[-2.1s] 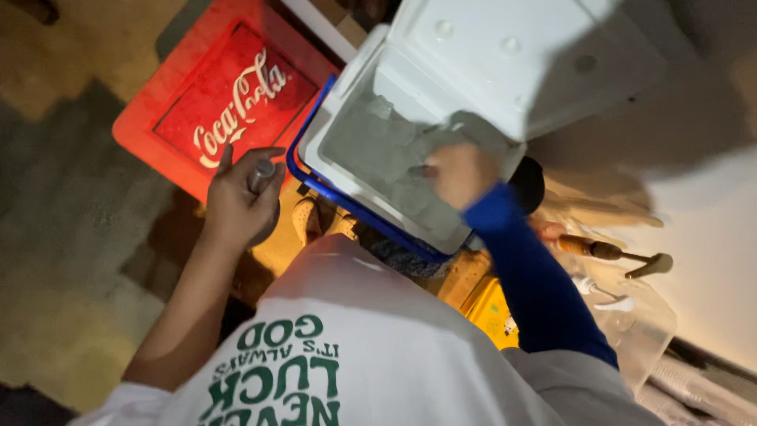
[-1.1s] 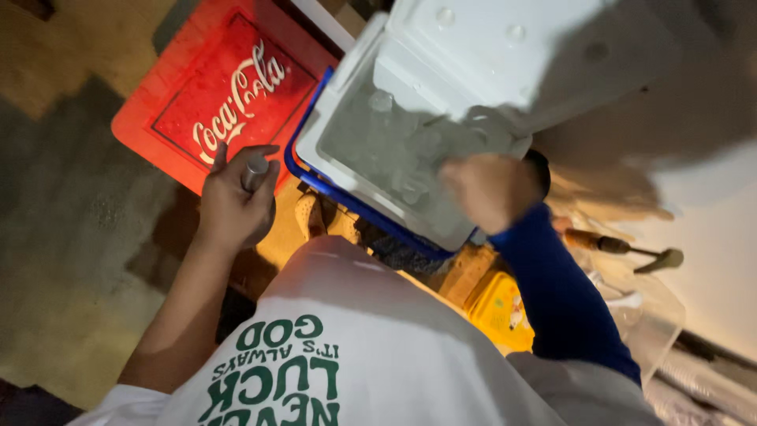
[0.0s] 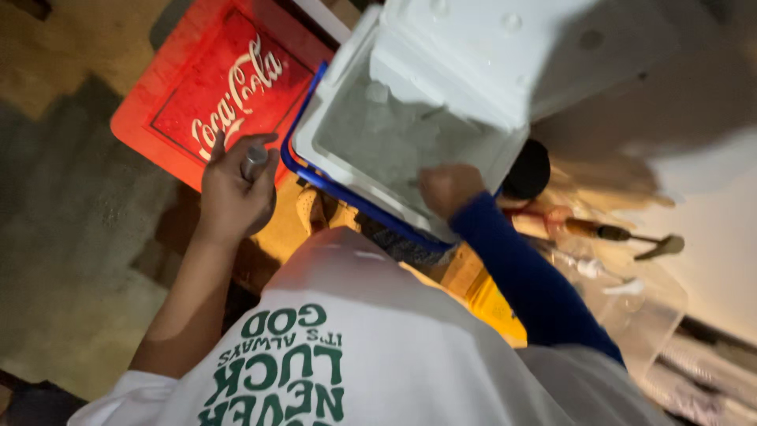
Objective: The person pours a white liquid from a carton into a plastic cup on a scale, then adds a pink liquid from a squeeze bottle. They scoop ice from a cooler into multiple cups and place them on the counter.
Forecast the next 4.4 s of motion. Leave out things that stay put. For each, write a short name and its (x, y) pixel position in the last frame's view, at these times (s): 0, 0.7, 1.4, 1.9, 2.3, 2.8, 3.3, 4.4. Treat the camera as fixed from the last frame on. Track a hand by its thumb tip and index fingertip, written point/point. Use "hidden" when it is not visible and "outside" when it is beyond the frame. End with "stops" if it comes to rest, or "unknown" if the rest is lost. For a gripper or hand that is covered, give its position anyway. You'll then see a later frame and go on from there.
metal ice scoop: (255, 173) (265, 170) (248, 181) (253, 178) (255, 176) (257, 162) (248, 159) (246, 177)
black-handled knife: (415, 181) (414, 149) (465, 150) (433, 146) (439, 167) (414, 162) (422, 158) (592, 187)
left hand: (274, 160)/(273, 147) (283, 152)/(284, 142) (266, 159)/(266, 146) (274, 159)/(274, 146) (277, 157)/(276, 144) (282, 148)/(280, 140) (272, 141)/(271, 130) (265, 172)/(269, 137)
right hand: (428, 176)/(433, 178) (428, 153)/(432, 157) (460, 146)/(462, 147) (444, 150)/(447, 150) (442, 168)/(445, 171) (435, 160)/(439, 164) (431, 159)/(431, 163) (610, 255)/(604, 234)

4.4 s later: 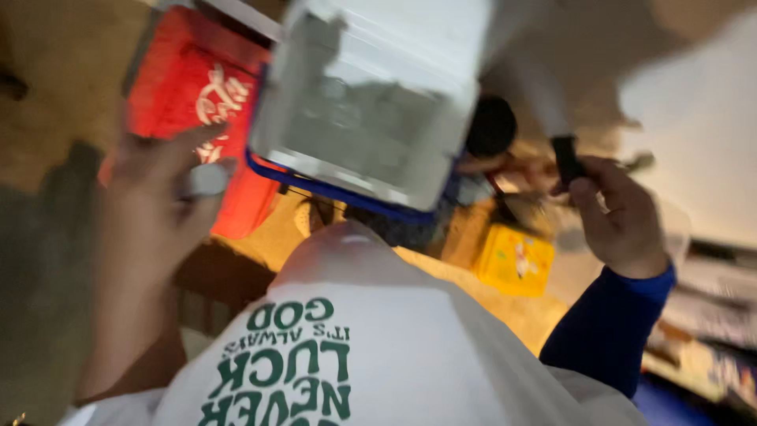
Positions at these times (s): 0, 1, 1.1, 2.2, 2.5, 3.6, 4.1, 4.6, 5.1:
metal ice scoop: (201, 185) (449, 157) (428, 143) (418, 116) (422, 117) (412, 127) (431, 128) (408, 134) (375, 143)
black-handled knife: (556, 128) hidden hidden hidden hidden (499, 252) stops
blue cooler with white lid: (361, 118) (361, 118) (361, 118) (361, 118) (361, 118) (373, 124) (372, 125) (389, 129) (389, 126)
left hand: (219, 176)/(213, 142) (433, 156)/(444, 126) (438, 170)/(448, 130) (313, 130)/(305, 132) (317, 125)/(309, 127) (277, 98)/(268, 82) (277, 149)/(230, 105) (297, 146)/(260, 87) (296, 137)/(261, 84)
right hand: (581, 186)/(571, 167) (456, 188)/(466, 167) (430, 156)/(444, 143) (454, 132)/(462, 129) (454, 126)/(461, 126) (459, 142)/(467, 153) (488, 155)/(499, 146) (448, 157)/(458, 152) (404, 180)/(419, 173)

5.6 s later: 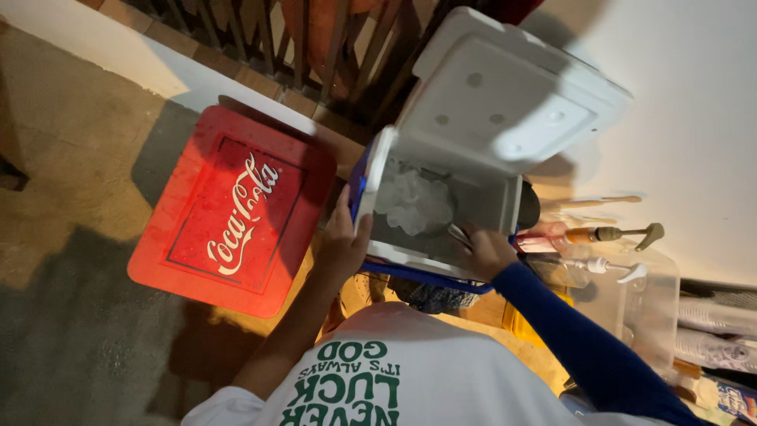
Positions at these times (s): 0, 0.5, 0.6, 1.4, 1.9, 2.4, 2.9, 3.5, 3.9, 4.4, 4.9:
metal ice scoop: (419, 204) (460, 201) (458, 197) (397, 324) outside outside outside outside outside outside outside
blue cooler with white lid: (438, 207) (430, 205) (416, 213) (416, 213) hidden hidden hidden hidden hidden hidden hidden
left hand: (367, 217)/(344, 186) (361, 214)/(327, 185) (359, 225)/(319, 194) outside outside outside outside outside outside outside outside
right hand: (453, 240)/(461, 230) (485, 254)/(495, 257) (487, 254)/(496, 254) (460, 324)/(466, 312) outside outside outside outside outside outside outside

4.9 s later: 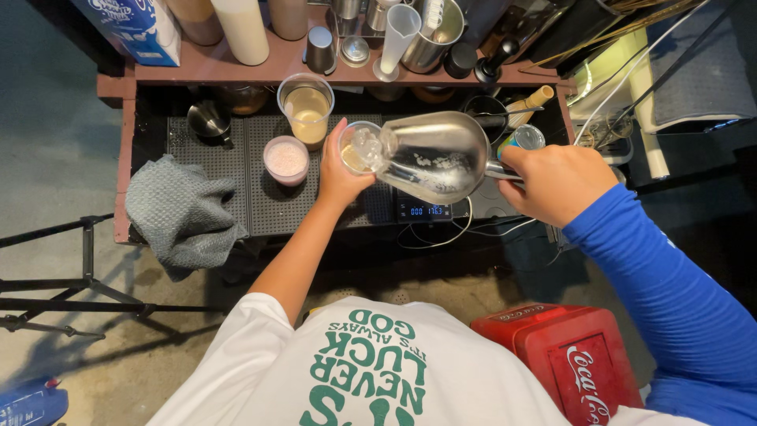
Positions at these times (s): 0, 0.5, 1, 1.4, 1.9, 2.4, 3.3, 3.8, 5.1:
metal ice scoop: (435, 156) (426, 136) (434, 123) (445, 126) (435, 112) (478, 106) (555, 181) (623, 251) outside
clear plastic cup with yellowish drink: (361, 148) (358, 148) (360, 140) (366, 127) (372, 127) (375, 117) (374, 122) (374, 122) hidden
clear plastic cup with yellowish drink: (306, 108) (306, 108) (306, 108) (306, 108) (306, 108) (306, 108) (304, 108) (287, 64) outside
left hand: (377, 173)/(342, 121) (381, 171)/(341, 121) (387, 163)/(344, 115) (388, 152)/(349, 106) (396, 151)/(360, 103) (397, 143)/(351, 92) (315, 126)/(264, 74) (327, 101)/(267, 39) outside
right hand: (503, 184)/(519, 169) (485, 166)/(505, 159) (499, 159)/(514, 148) (503, 157)/(523, 147) (506, 138)/(521, 133) (540, 161)/(562, 156) (563, 256)/(574, 256) (608, 332)/(616, 331) outside

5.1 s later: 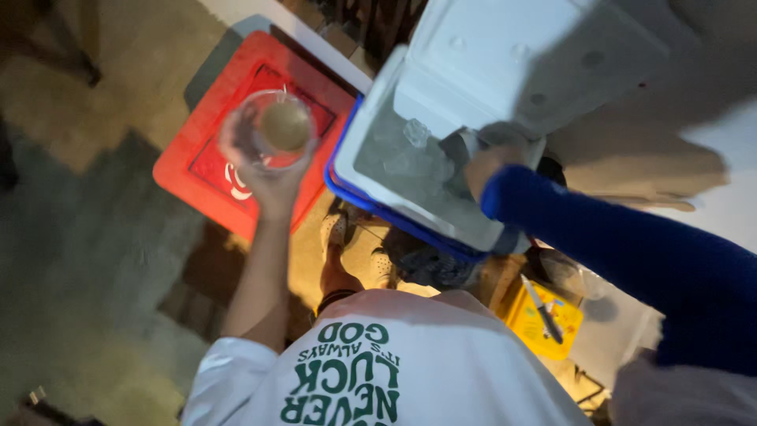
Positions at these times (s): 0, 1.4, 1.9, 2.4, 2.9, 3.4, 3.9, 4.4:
metal ice scoop: (473, 156) (425, 138) (435, 141) (451, 156) (558, 199) (506, 184) (503, 172) (514, 180)
clear plastic cup with yellowish drink: (276, 130) (330, 64) (297, 53) (313, 56) (462, 115) (454, 149) (442, 137) (437, 130)
left hand: (314, 140)/(236, 113) (358, 91)/(302, 44) (329, 87)/(266, 14) (345, 107)/outside (452, 174)/(468, 79) (439, 183)/(470, 110) (432, 174)/(449, 99) (429, 169)/(442, 91)
right hand: (485, 178)/(493, 176) (461, 175)/(478, 173) (461, 203)/(474, 211) (479, 223)/(491, 223) (618, 276)/(606, 274) (574, 236)/(576, 239) (578, 223)/(585, 231) (584, 228)/(593, 237)

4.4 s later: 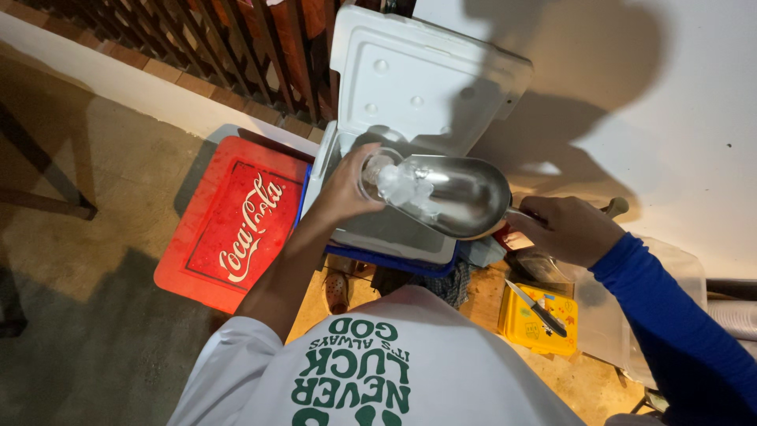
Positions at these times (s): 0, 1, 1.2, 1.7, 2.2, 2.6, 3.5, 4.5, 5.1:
metal ice scoop: (450, 196) (449, 174) (457, 172) (257, 406) outside outside outside outside outside
clear plastic cup with yellowish drink: (381, 175) (362, 173) (331, 195) outside outside outside outside stops
left hand: (385, 207)/(376, 145) (389, 205)/(353, 144) (374, 233)/(317, 177) outside outside outside outside outside outside
right hand: (513, 218)/(527, 224) (519, 217)/(516, 225) (540, 212)/(532, 216) (350, 381)/(358, 375) outside outside outside outside outside

